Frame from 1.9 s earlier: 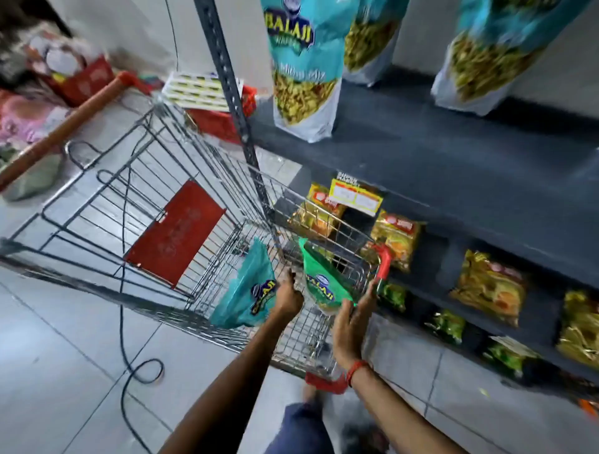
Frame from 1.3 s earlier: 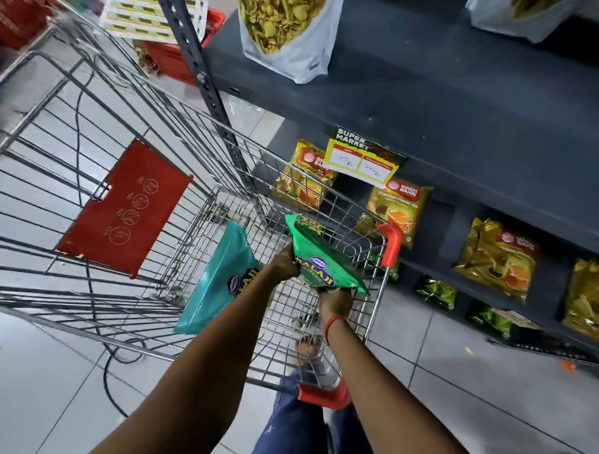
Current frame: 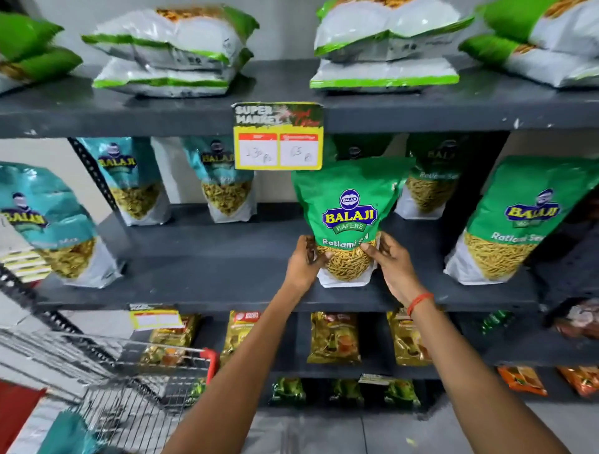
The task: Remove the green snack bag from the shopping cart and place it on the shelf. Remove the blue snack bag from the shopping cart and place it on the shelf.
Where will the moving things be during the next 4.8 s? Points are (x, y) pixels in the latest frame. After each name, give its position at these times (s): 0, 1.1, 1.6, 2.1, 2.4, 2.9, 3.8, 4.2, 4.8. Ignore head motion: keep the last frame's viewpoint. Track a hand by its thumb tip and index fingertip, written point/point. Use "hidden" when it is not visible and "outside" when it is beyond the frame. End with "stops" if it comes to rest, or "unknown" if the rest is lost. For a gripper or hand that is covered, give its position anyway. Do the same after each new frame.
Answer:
blue Balaji Khatta Mitha bag: (66, 435) (66, 435) outside outside (83, 412) (103, 256) (201, 204) (201, 213) (187, 228)
left hand: (333, 254)/(318, 243) (196, 336)/(186, 318) outside outside outside (84, 312)/(69, 297) (188, 256)/(169, 231) (190, 272)/(182, 246) (194, 262)/(154, 234)
right hand: (362, 246)/(364, 233) (224, 317)/(240, 282) outside/(127, 419) (119, 445)/(120, 444) (111, 437)/(112, 402) (116, 309)/(129, 272) (200, 254)/(223, 219) (191, 268)/(215, 236) (214, 246)/(239, 222)

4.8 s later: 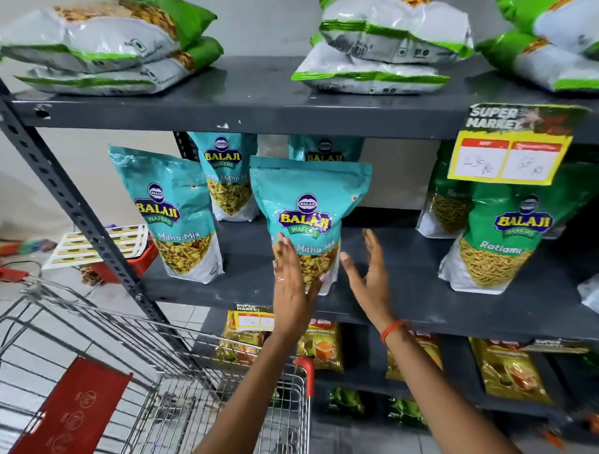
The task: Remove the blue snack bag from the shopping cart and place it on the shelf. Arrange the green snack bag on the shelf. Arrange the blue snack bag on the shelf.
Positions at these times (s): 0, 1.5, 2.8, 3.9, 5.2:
green Balaji Ratlami Sev bag: (505, 236) (517, 241) (493, 241) (507, 240) (513, 259)
green Balaji Ratlami Sev bag: (591, 292) (591, 292) outside outside outside
left hand: (330, 273)/(292, 239) (477, 246)/(462, 234) outside (538, 293)/(470, 257) (336, 263)/(282, 244)
right hand: (346, 255)/(368, 231) (561, 254)/(549, 247) outside (550, 306)/(555, 263) (361, 270)/(380, 237)

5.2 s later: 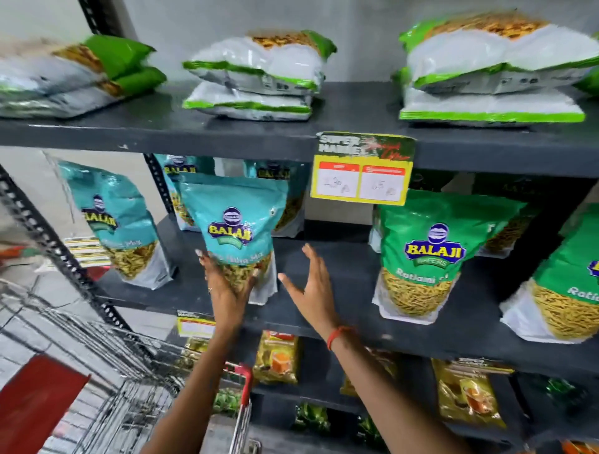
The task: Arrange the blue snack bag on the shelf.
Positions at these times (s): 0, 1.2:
left hand: (255, 272)/(208, 253) (160, 272)/(132, 250)
right hand: (275, 280)/(302, 249) (165, 270)/(190, 241)

